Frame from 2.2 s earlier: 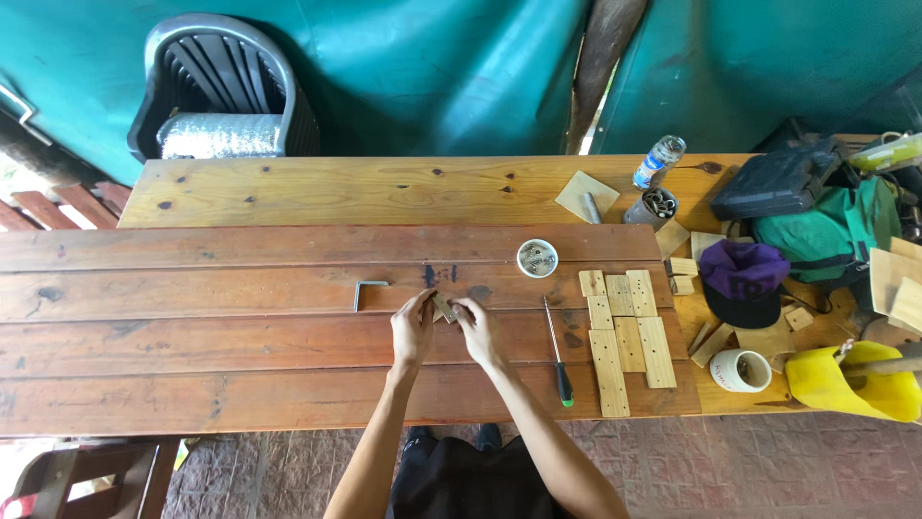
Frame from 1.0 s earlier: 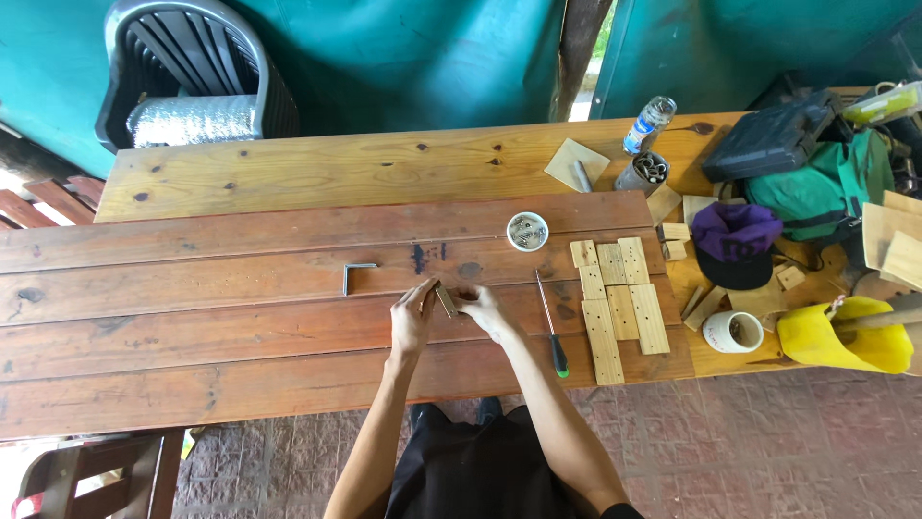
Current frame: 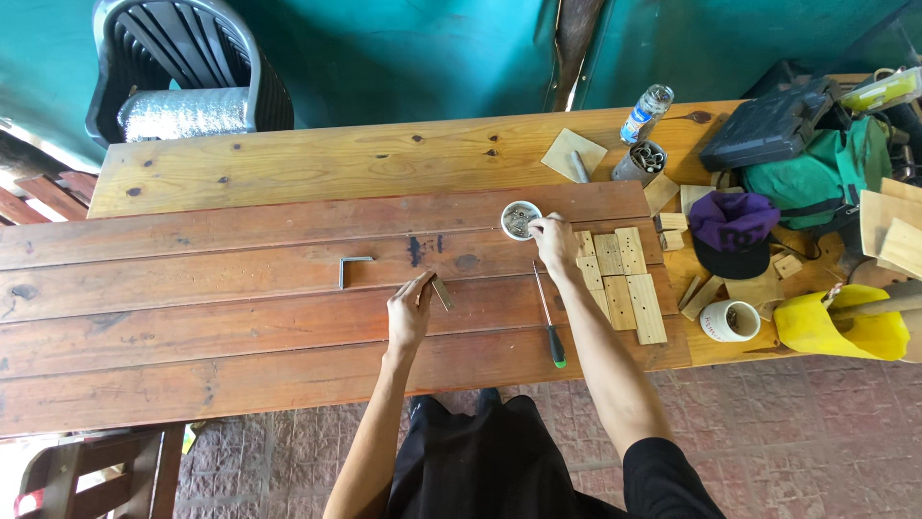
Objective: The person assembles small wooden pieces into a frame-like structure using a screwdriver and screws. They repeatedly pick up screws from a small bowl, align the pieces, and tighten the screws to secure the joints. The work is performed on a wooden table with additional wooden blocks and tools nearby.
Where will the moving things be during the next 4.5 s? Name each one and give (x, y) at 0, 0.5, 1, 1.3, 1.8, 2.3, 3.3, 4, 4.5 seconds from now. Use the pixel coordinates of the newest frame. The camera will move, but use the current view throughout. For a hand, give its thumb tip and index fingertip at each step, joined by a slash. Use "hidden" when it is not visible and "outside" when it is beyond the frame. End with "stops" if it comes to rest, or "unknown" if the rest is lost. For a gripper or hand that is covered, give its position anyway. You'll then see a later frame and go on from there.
small wooden block: (441, 294) (438, 296) (440, 288) (430, 282) (452, 271) (434, 261) stops
screwdriver with black and green handle: (550, 323) (550, 323) (550, 323) (550, 323) (550, 323) (550, 323) (464, 313) (468, 322) (461, 312)
metal L-bracket: hidden (427, 277) (422, 278) (447, 293) (450, 295) hidden hidden hidden hidden
left hand: (428, 285)/(434, 272) (416, 277)/(419, 262) (417, 276)/(416, 263) (419, 283)/(425, 265) (450, 286)/(441, 273) (427, 278)/(425, 266) (418, 274)/(424, 261) stops
right hand: (531, 231)/(528, 227) (469, 264)/(465, 263) (449, 283)/(444, 272) (448, 273)/(442, 268) (478, 320)/(480, 300) (430, 315)/(429, 299) (474, 329)/(464, 314) (474, 327)/(461, 310) (467, 329)/(455, 302)

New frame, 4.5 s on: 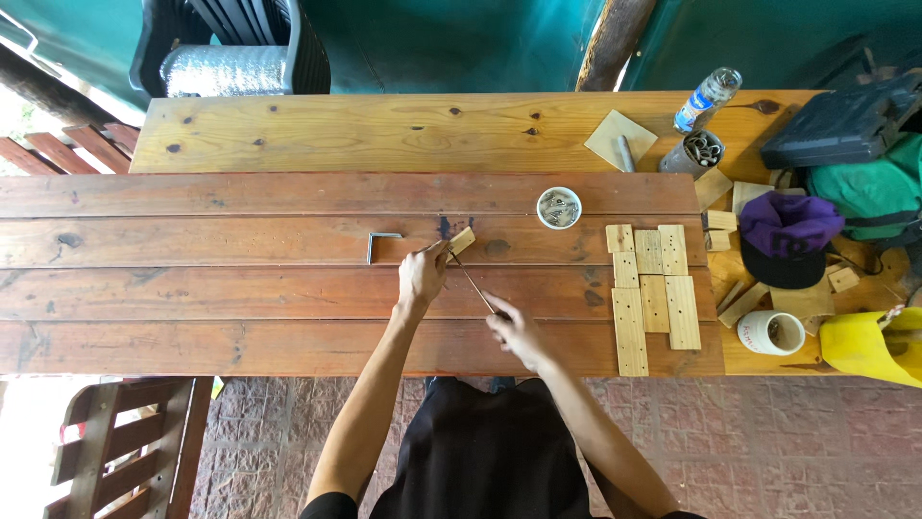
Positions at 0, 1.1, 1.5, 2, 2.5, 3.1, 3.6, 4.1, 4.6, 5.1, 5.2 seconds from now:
small wooden block: (460, 242) (460, 247) (462, 246) (463, 246) (465, 249) (467, 248) (466, 248) (464, 248) (464, 252) (456, 264) (457, 264)
screwdriver with black and green handle: (487, 301) (484, 310) (490, 316) (488, 323) (492, 327) (572, 306) stops
left hand: (441, 257)/(446, 241) (443, 260)/(450, 244) (445, 260)/(451, 246) (445, 261)/(453, 246) (447, 264)/(454, 247) (449, 264)/(456, 248) (447, 266)/(454, 252) (445, 266)/(455, 253) (446, 268)/(453, 254) (450, 275)/(446, 259) (450, 275)/(446, 258)
right hand: (491, 318)/(481, 290) (485, 317)/(478, 298) (491, 317)/(477, 298) (489, 332)/(481, 304) (484, 334)/(488, 309) (564, 318)/(567, 298) (502, 280)/(505, 271) (455, 262)/(455, 261) (454, 274)/(462, 273) (563, 222)/(563, 222) (572, 216)/(571, 212)

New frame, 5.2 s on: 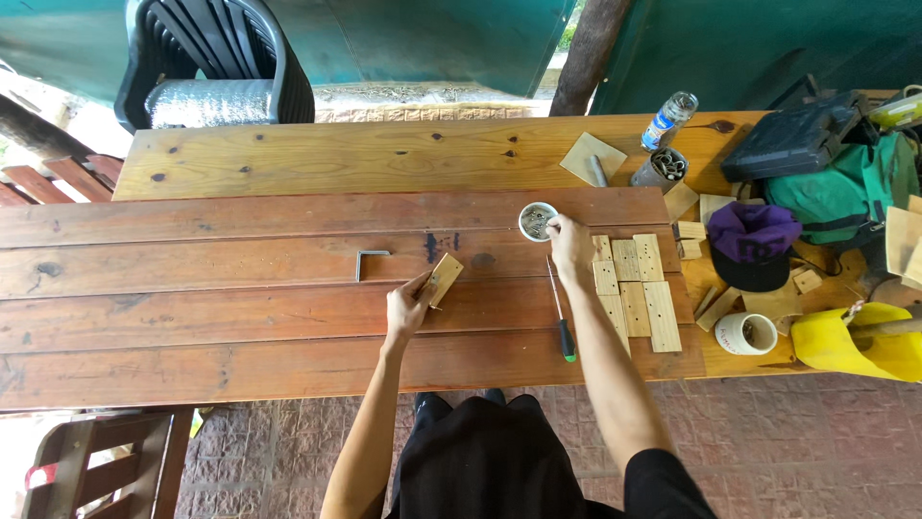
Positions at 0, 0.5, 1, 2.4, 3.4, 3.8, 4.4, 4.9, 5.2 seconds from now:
small wooden block: (442, 278) (443, 279) (441, 272) (460, 291) (460, 291) (460, 291) (460, 291) (455, 291) (460, 310)
left hand: (436, 288)/(432, 273) (435, 289)/(432, 274) (434, 282)/(431, 268) (359, 261)/(355, 238) (363, 261)/(364, 249) (359, 255)/(365, 246) (432, 315)/(418, 292) (462, 319)/(440, 278) (449, 325)/(449, 293)
right hand: (550, 228)/(549, 224) (552, 229)/(543, 228) (442, 306)/(433, 288) (459, 329)/(452, 327) (458, 330)/(453, 326) (460, 330)/(454, 327) (466, 324)/(461, 319) (483, 314)/(480, 304) (471, 325)/(484, 285)

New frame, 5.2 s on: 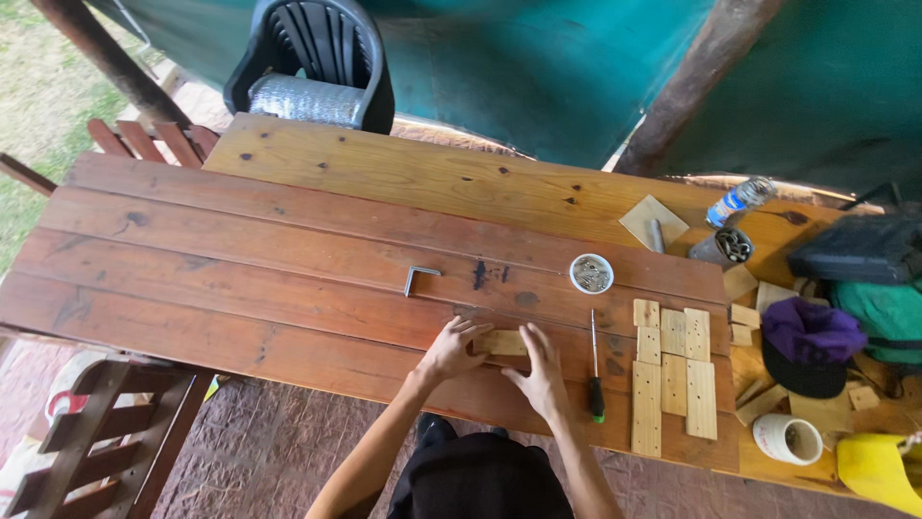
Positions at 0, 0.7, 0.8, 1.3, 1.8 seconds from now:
small wooden block: (500, 343) (505, 333) (506, 333) (510, 339) (579, 368)
left hand: (486, 355)/(494, 324) (485, 362)/(474, 316) (485, 362)/(475, 317) (490, 361)/(481, 318) (493, 363)/(484, 320)
right hand: (509, 361)/(530, 325) (517, 348)/(520, 320) (516, 348)/(521, 320) (523, 358)/(528, 331) (577, 395)/(595, 377)

